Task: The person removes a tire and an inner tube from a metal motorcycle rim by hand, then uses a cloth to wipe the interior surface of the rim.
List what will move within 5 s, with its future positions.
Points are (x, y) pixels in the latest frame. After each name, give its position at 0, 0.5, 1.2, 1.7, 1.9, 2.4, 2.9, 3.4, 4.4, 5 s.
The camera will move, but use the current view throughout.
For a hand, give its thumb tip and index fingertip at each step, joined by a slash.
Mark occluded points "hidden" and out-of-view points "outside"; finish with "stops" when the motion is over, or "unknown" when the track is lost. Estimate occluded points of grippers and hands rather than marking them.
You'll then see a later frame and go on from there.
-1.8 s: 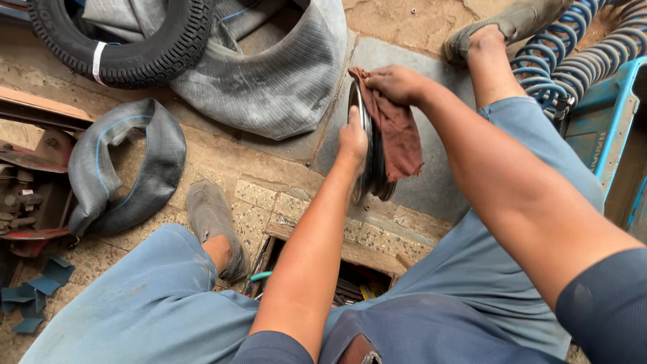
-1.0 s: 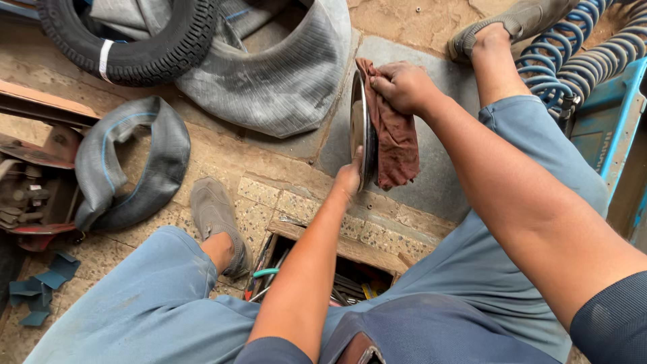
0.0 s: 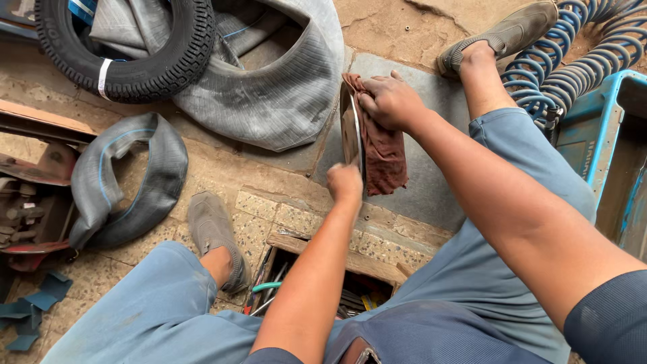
metal wheel rim: (360, 142) (365, 139) (370, 134) (367, 126) (372, 134) (376, 130) (374, 131) (376, 127) (377, 118) (372, 115)
reddish-brown cloth rag: (382, 147) (380, 174) (378, 185) (410, 194) (382, 192) (384, 204) (377, 205) (389, 206) (379, 201) (391, 200)
left hand: (356, 159)/(354, 170) (360, 154)/(375, 150) (342, 124)/(360, 147) (369, 114)/(352, 133) (385, 109)/(350, 103) (377, 108)/(357, 104) (377, 109)/(356, 105) (376, 106)/(354, 101) (375, 105)/(354, 102) (372, 98)/(351, 98)
right hand: (362, 97)/(363, 86) (366, 128)/(356, 101) (368, 148)/(363, 123) (408, 152)/(406, 159) (384, 174)/(372, 174) (369, 186)/(366, 180) (365, 194)/(362, 175) (365, 188)/(366, 168) (364, 186)/(357, 178) (376, 179)/(383, 159)

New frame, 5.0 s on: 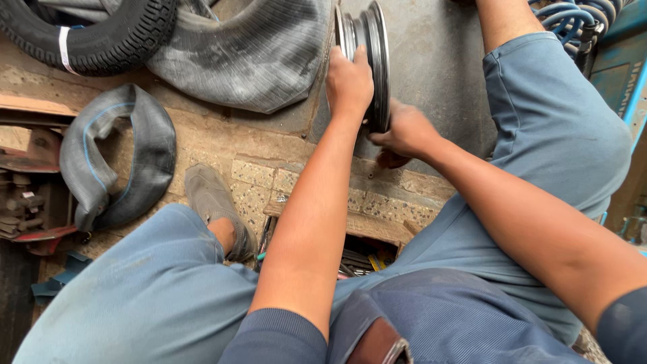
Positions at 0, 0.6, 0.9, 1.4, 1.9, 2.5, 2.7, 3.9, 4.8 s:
metal wheel rim: (364, 67) (363, 61) (358, 63) (357, 61) (361, 62) (362, 64) (361, 59) (378, 64) (365, 50)
reddish-brown cloth rag: (392, 159) (398, 129) (409, 116) (407, 113) (407, 118) (407, 116) (408, 112) (354, 251) (344, 254)
left hand: (360, 46)/(340, 49) (358, 39)/(347, 48) (353, 35)/(337, 47) (354, 38)/(341, 51) (354, 36)/(339, 47) (359, 36)/(342, 44) (358, 40)/(345, 50) (377, 61)/(362, 71) (379, 31)/(388, 38)
right hand: (373, 138)/(381, 115) (371, 158)/(380, 135) (382, 147)/(391, 114) (364, 148)/(394, 114) (369, 145)/(387, 108) (374, 151)/(386, 113) (369, 135)/(373, 121) (360, 234)/(341, 217) (410, 70)/(401, 54)

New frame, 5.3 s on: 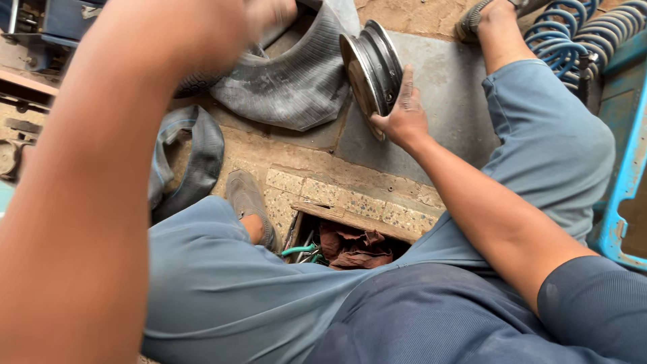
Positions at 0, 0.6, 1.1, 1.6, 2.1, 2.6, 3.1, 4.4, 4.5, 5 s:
metal wheel rim: (372, 79) (391, 105) (388, 126) (385, 126) (381, 132) (423, 170) (381, 137) (406, 123) (404, 123) (404, 128)
left hand: (269, 33)/(220, 30) (246, 134)/(216, 50) (258, 182)/(234, 105) (232, 194)/(207, 115) (233, 194)/(202, 116) (226, 203)/(195, 115) (225, 190)/(193, 101) (215, 173)/(177, 89) (212, 171)/(175, 90) (212, 141)/(167, 62)
right hand: (373, 119)/(417, 63) (410, 78)/(404, 75) (402, 122)/(396, 123) (398, 135)/(392, 134) (388, 141)/(383, 139) (477, 219)/(455, 188) (402, 137)/(391, 134) (432, 86)/(430, 93) (429, 86)/(428, 93) (404, 103)/(428, 83)

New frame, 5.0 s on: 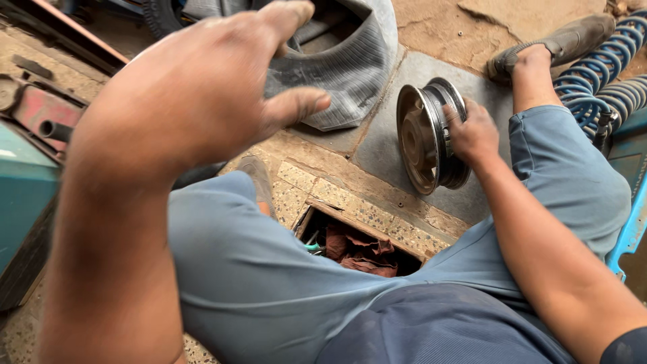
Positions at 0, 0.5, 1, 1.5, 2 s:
metal wheel rim: (433, 136) (412, 123) (407, 98) (407, 107) (417, 106)
left hand: (328, 97)/(297, 3) (388, 50)/(337, 15) (309, 107)/(293, 61) (261, 65)/(244, 13) (272, 110)/(256, 85)
right hand: (441, 112)/(465, 98) (411, 139)/(416, 86) (413, 105)/(404, 69) (422, 129)/(385, 89) (433, 142)/(387, 109)

